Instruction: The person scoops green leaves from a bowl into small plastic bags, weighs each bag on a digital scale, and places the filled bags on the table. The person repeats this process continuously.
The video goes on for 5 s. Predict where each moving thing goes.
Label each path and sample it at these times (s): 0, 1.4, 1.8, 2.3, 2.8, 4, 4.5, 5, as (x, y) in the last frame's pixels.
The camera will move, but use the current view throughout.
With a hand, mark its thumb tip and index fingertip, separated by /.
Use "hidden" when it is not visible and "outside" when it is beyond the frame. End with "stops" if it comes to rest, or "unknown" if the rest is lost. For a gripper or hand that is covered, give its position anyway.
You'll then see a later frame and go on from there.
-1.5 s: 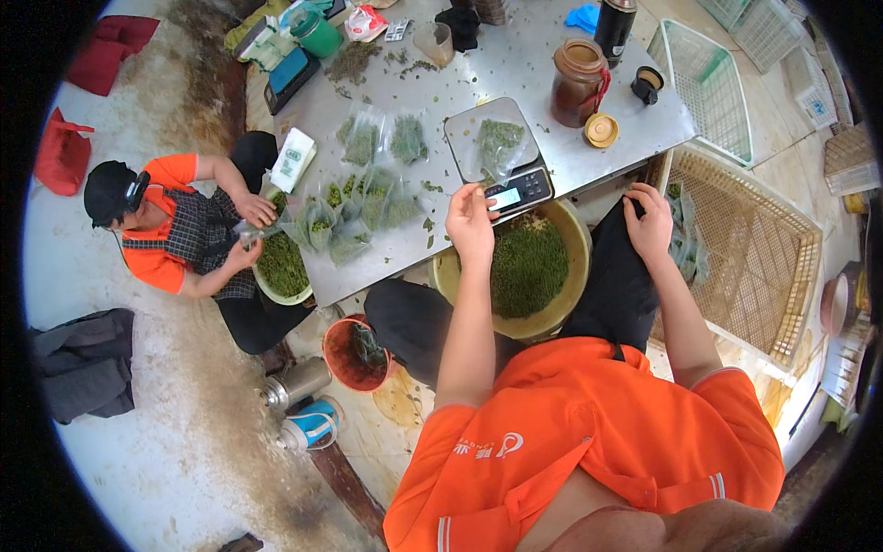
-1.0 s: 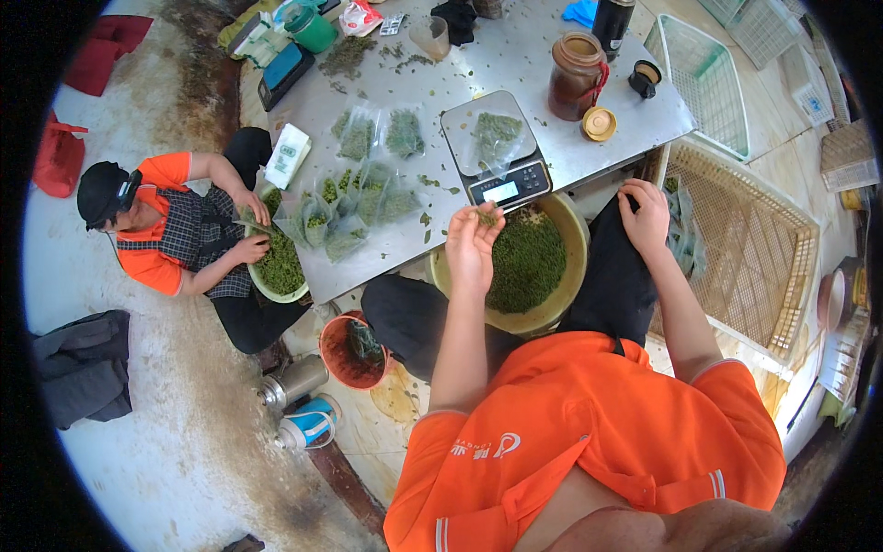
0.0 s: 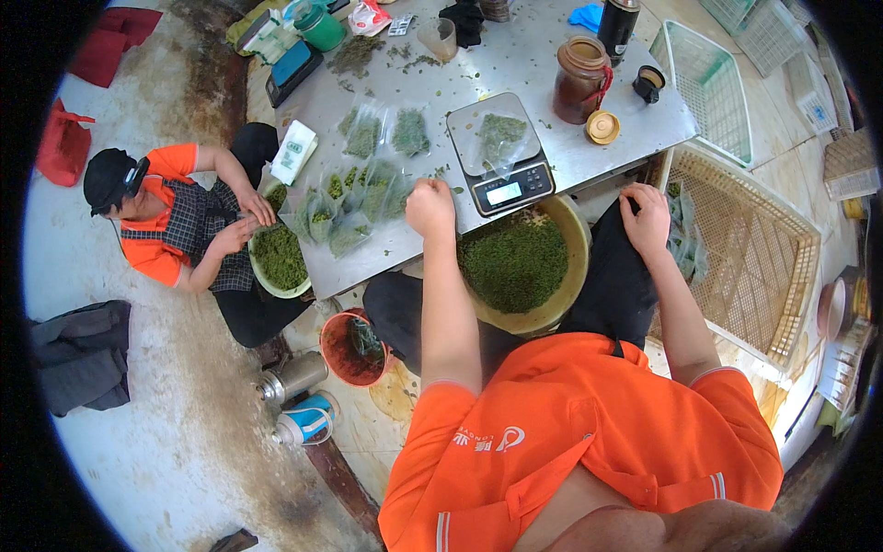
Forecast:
small clear bag of green leaves: (502, 141) (502, 141) (502, 141) (504, 141) (498, 175) (504, 210) (581, 238) (596, 240)
small clear bag of green leaves: (410, 132) (410, 132) (410, 132) (410, 132) (410, 132) (451, 92) (448, 132) (472, 112)
left hand: (439, 178)/(433, 188) (486, 205)/(486, 211) (479, 196)/(477, 189) (496, 198)/(493, 176) (496, 207)/(502, 186) (429, 101)/(437, 91) (428, 130)/(437, 116) (457, 115)/(474, 100)
right hand: (626, 198)/(628, 194) (540, 251)/(537, 235) (554, 221)/(552, 200) (523, 174)/(520, 159) (513, 197)/(518, 167) (525, 222)/(516, 212) (599, 250)/(596, 243) (612, 255)/(612, 248)

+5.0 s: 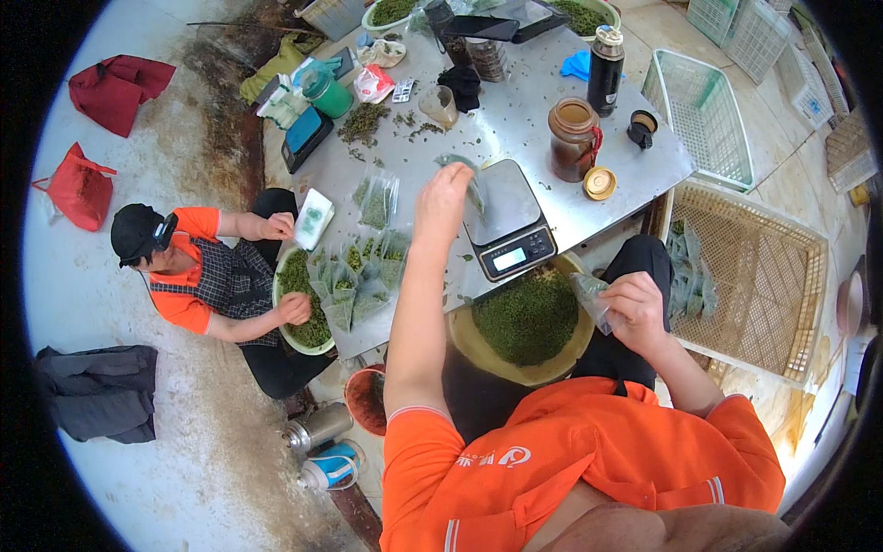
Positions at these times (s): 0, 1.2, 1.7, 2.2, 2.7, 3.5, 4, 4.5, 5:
small clear bag of green leaves: (592, 298) (696, 298) hidden hidden hidden hidden hidden hidden hidden
small clear bag of green leaves: (469, 182) (501, 211) (501, 211) (504, 212) (504, 212) (503, 211) (502, 214) (502, 214) (491, 220)
left hand: (454, 189)/(469, 173) (534, 331)/(533, 322) (504, 261)/(491, 260) (498, 261)/(496, 260) (498, 258)/(495, 257) (492, 252)/(491, 253) (500, 253)/(497, 252) (501, 280)/(495, 269) (507, 256)/(506, 237)
right hand: (609, 310)/(608, 305) (715, 292)/(720, 290) (633, 244)/(637, 228) (515, 259)/(517, 257) (513, 259)/(519, 258) (513, 258)/(513, 249) (537, 287)/(530, 281) (555, 275)/(548, 259) (514, 251)/(514, 242)

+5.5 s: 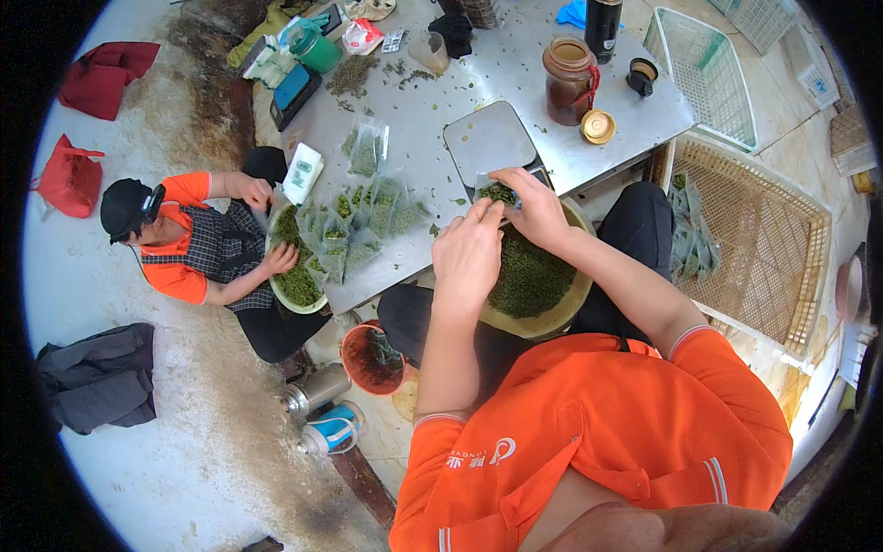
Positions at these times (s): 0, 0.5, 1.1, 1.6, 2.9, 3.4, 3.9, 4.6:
small clear bag of green leaves: (497, 193) (485, 193) (495, 193) (523, 178) hidden hidden hidden hidden
small clear bag of green leaves: (367, 150) (367, 150) (367, 135) (458, 132) (495, 147) stops
left hand: (492, 231)/(499, 206) (492, 226)/(495, 201) (377, 146)/(369, 139) (456, 133)/(440, 133) (533, 264)/(526, 262) (550, 280)/(548, 272) (518, 281)/(524, 261) (552, 300)/(557, 292)
right hand: (504, 205)/(495, 176) (506, 206)/(488, 177) (508, 204)/(499, 195) (540, 190)/(541, 190) (665, 164)/(666, 152) (619, 180)/(621, 177) stops

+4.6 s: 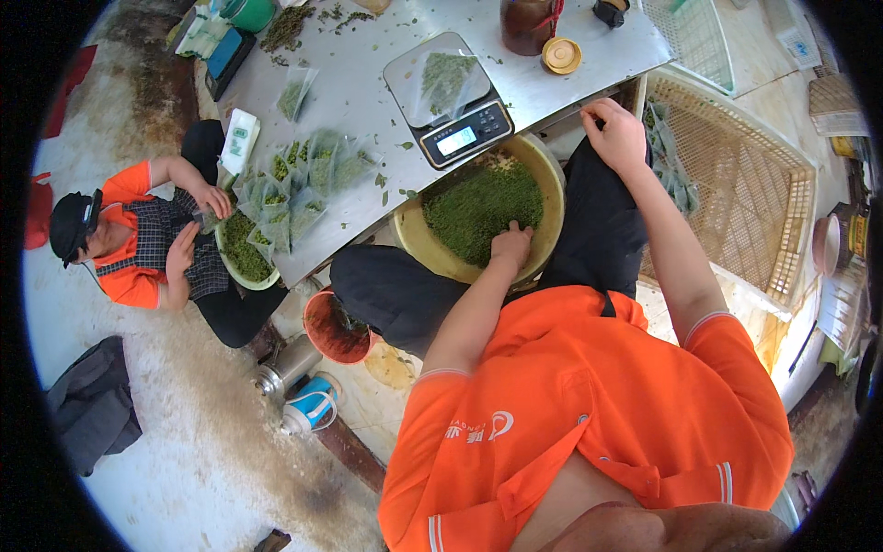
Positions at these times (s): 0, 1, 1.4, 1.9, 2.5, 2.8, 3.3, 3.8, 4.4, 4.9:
green sprig with thin stem: hidden (460, 229) (473, 213) (502, 198) (512, 196) (498, 201) (497, 209) (497, 219) stops
left hand: (520, 245)/(525, 236) (447, 231)/(451, 234) (447, 218)/(450, 222) (454, 219)/(458, 211) (442, 177)/(441, 161) (481, 221)/(477, 213) (486, 223)/(482, 216) (494, 231)/(491, 226) stops
right hand: (586, 114)/(588, 111) (586, 117)/(586, 114) (483, 220)/(472, 209) (503, 203)/(499, 196) (518, 199)/(513, 193) (509, 199)/(504, 190) (506, 212)/(500, 199) (505, 221)/(494, 214) (515, 215)/(515, 205) (512, 219)/(498, 202)

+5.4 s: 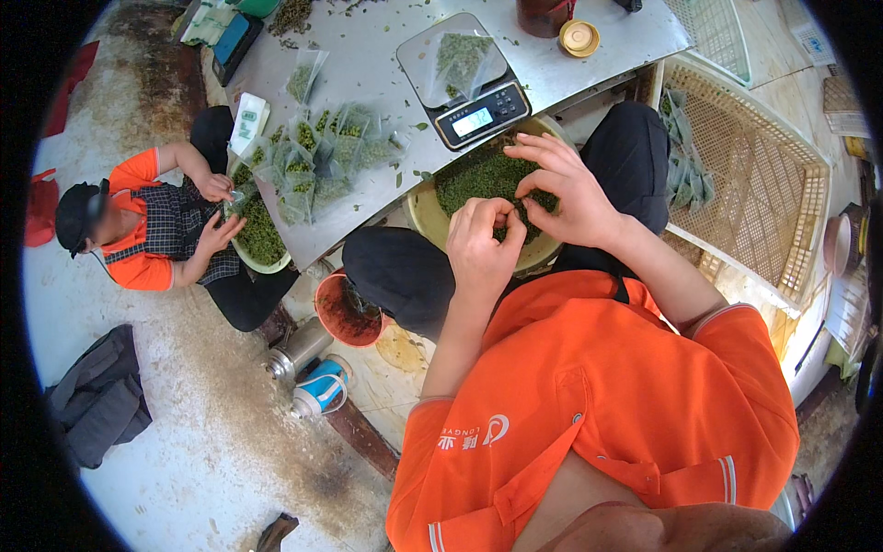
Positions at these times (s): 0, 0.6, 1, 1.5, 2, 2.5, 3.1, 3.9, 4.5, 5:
green sprig with thin stem: (517, 206) (516, 209) (521, 209) (530, 210) (503, 209) (504, 211) (524, 214) (498, 209) (391, 246) hidden
left hand: (507, 216)/(507, 212) (507, 215)/(504, 212) (509, 218)/(504, 215) (512, 220)/(513, 216) (493, 214)/(495, 211) (496, 213)/(498, 211) (505, 221)/(510, 217) (485, 217)/(488, 215) (384, 256)/(384, 250) (384, 251)/(382, 243)
right hand: (533, 202)/(527, 194) (527, 214)/(513, 190) (535, 209)/(530, 198) (543, 200)/(538, 190) (522, 205)/(517, 196) (514, 214)/(510, 198) (543, 215)/(535, 204) (520, 207)/(513, 198) (517, 224)/(516, 178) (543, 160)/(539, 143)

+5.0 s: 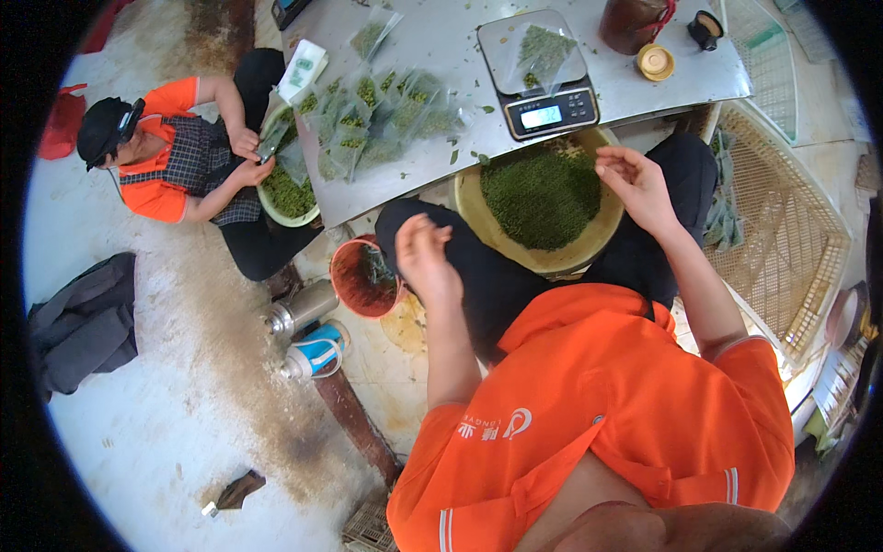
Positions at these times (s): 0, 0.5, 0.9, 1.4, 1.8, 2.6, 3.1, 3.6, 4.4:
small clear bag of green leaves: (544, 57) (539, 52) (541, 92) (547, 92) (569, 92) (718, 231) hidden hidden hidden
small clear bag of green leaves: hidden (417, 95) (417, 95) (417, 95) (424, 87) (520, 62) stops
left hand: (423, 226)/(422, 218) (528, 107)/(528, 78) (532, 123)/(535, 101) (498, 118)/(495, 103) (409, 90)/(408, 83) (513, 209)/(516, 199) (549, 219)/(549, 210) (550, 224)/(553, 213) (513, 198)/(519, 197)
right hand: (599, 170)/(598, 152) (555, 87)/(553, 73) (548, 116)/(552, 85) (558, 112)/(554, 103) (582, 106)/(583, 103) (738, 233)/(740, 229) (738, 192)/(750, 188) (676, 141)/(681, 134) (674, 140)/(676, 134)

